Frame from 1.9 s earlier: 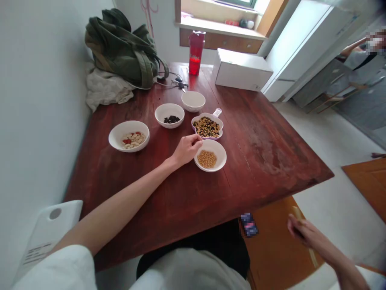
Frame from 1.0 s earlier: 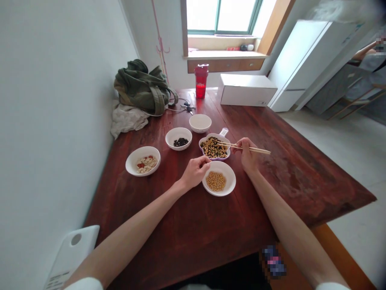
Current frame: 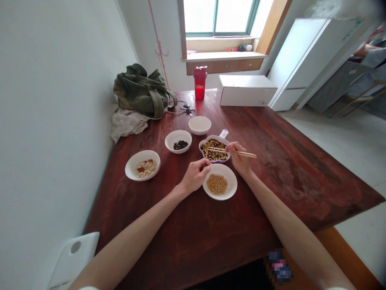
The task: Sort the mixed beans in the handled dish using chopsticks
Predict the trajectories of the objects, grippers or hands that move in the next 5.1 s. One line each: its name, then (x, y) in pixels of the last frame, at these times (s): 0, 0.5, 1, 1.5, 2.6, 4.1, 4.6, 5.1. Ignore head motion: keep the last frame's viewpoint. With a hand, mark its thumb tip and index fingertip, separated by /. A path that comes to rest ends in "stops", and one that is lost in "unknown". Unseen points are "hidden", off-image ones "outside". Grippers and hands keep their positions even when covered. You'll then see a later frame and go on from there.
pair of wooden chopsticks: (232, 151) (237, 148) (241, 155) (238, 149) stops
right hand: (230, 145)/(226, 153) (240, 140)/(233, 149) (245, 139)/(243, 155) (247, 137)/(237, 150) (236, 142)/(229, 151) (237, 142)/(227, 151) (237, 142)/(228, 151) (240, 142)/(230, 151)

